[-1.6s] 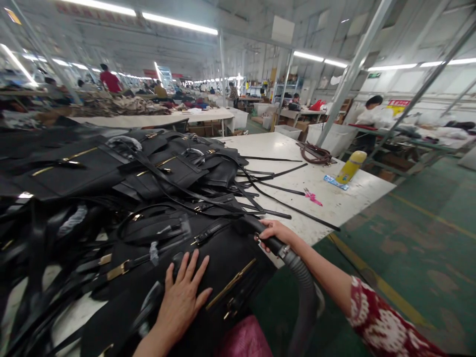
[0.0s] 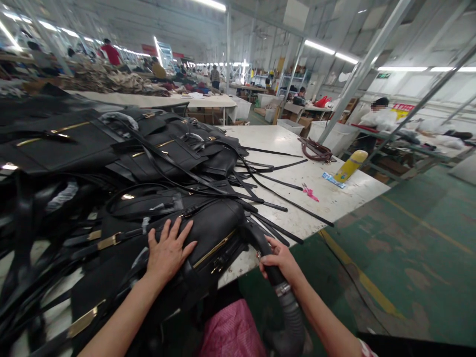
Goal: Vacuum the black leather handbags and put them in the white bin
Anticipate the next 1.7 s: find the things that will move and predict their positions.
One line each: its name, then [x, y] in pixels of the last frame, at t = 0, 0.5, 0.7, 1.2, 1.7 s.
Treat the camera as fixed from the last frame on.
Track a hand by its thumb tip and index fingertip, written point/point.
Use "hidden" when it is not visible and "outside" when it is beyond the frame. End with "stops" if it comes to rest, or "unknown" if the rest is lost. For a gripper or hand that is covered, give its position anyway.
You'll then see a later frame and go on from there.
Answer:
black vacuum nozzle with grey hose: [266, 253] [264, 259] [267, 241] [218, 332] [204, 300]
black leather handbag with gold zipper: [171, 258] [171, 258] [171, 258] [164, 273] [164, 264]
left hand: [192, 242]/[192, 224] [194, 243]/[192, 225] [191, 242]/[191, 224] [104, 315]/[106, 296] [121, 269]/[115, 253]
right hand: [264, 262]/[261, 238] [261, 264]/[257, 247] [263, 240]/[263, 228] outside/[213, 314] [208, 347]/[200, 280]

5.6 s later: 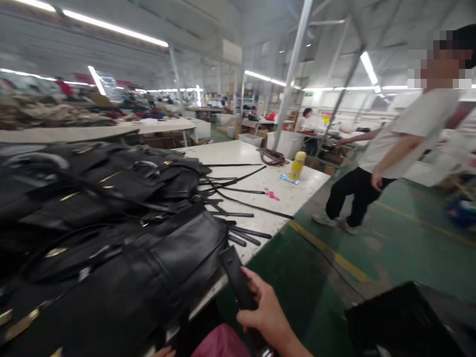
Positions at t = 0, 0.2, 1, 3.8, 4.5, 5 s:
black vacuum nozzle with grey hose: [239, 286] [235, 291] [197, 330] [250, 240] [234, 255] [180, 330]
black leather handbag with gold zipper: hidden [137, 298] [142, 295] [133, 302] [135, 311] [135, 308]
right hand: [235, 321]/[239, 270] [237, 329]/[236, 276] outside/[195, 314] [246, 244]/[242, 231] [228, 258]/[225, 247] [179, 348]/[167, 320]

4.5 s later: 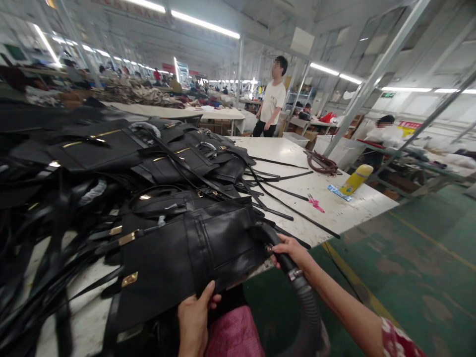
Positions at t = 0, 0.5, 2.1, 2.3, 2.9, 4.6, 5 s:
black vacuum nozzle with grey hose: [277, 248] [234, 291] [193, 243] [209, 243] [199, 243] hidden hidden
black leather handbag with gold zipper: [193, 258] [193, 255] [188, 259] [191, 270] [194, 268] [179, 257] [192, 269]
left hand: [215, 283]/[213, 291] [210, 285]/[212, 289] [172, 246]/[177, 236] [177, 239]/[183, 232] [179, 241]/[184, 230] [189, 256]/[190, 256] [184, 263]/[186, 259]
right hand: [273, 248]/[268, 237] [235, 304]/[222, 277] [191, 248]/[203, 231] [203, 244]/[213, 226] [196, 245]/[202, 231] unknown

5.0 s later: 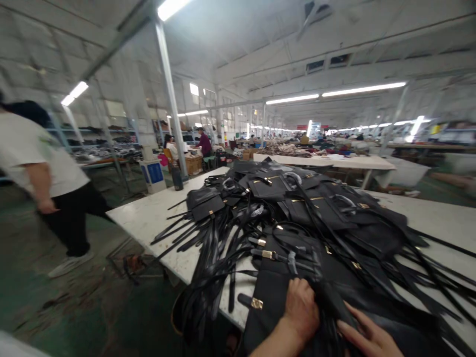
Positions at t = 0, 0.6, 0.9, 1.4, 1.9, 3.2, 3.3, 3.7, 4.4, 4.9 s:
black vacuum nozzle with grey hose: hidden [384, 344] [365, 342] [362, 330] [394, 336] hidden hidden hidden outside outside
black leather handbag with gold zipper: [320, 317] [332, 346] [328, 338] [328, 340] [324, 326] [325, 312] [313, 307] [323, 320] [316, 309] [311, 318]
left hand: [313, 303]/[315, 300] [315, 287]/[318, 285] [316, 286]/[321, 281] [318, 291]/[326, 290] [322, 289]/[321, 282] [332, 309]/[322, 285] [335, 316]/[325, 288] [342, 316]/[330, 298] outside [309, 348]/outside

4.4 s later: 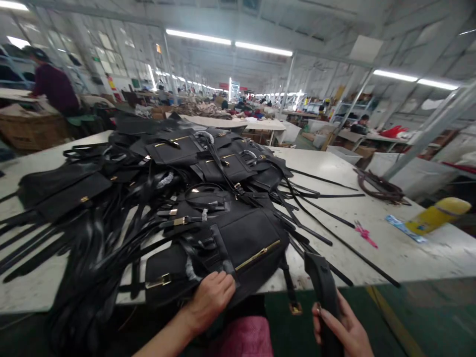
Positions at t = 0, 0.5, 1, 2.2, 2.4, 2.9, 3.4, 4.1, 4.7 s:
black vacuum nozzle with grey hose: [325, 293] [308, 307] [294, 247] [232, 226] [272, 225] [260, 210] [202, 232] [249, 325] [234, 331]
black leather handbag with gold zipper: [219, 256] [214, 266] [212, 263] [210, 258] [210, 258] [211, 262] [212, 262] [218, 258] [217, 259]
left hand: [231, 288]/[235, 289] [212, 290]/[229, 286] [208, 292]/[227, 287] [212, 294]/[226, 286] [209, 296]/[225, 286] [212, 297]/[225, 289] [215, 301]/[223, 299] [206, 303]/[208, 295] [206, 301]/[207, 295]
right hand: [325, 312]/[329, 288] [305, 305]/[302, 288] [289, 238]/[288, 237] [226, 226]/[233, 211] [265, 214]/[266, 213] [252, 203]/[253, 201] [191, 235]/[195, 221] outside/[247, 309] outside/[233, 321]

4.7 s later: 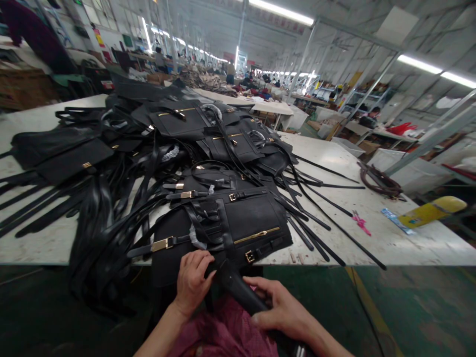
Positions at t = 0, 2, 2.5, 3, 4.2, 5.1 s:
black vacuum nozzle with grey hose: [243, 292] hidden hidden [280, 245] [259, 250] [253, 243]
black leather handbag with gold zipper: [222, 233] [217, 226] [159, 84] [150, 111] stops
left hand: [214, 267]/[214, 262] [208, 199]/[207, 210] outside [214, 226]/[223, 210] [231, 222]/[234, 225] [224, 221]/[227, 228]

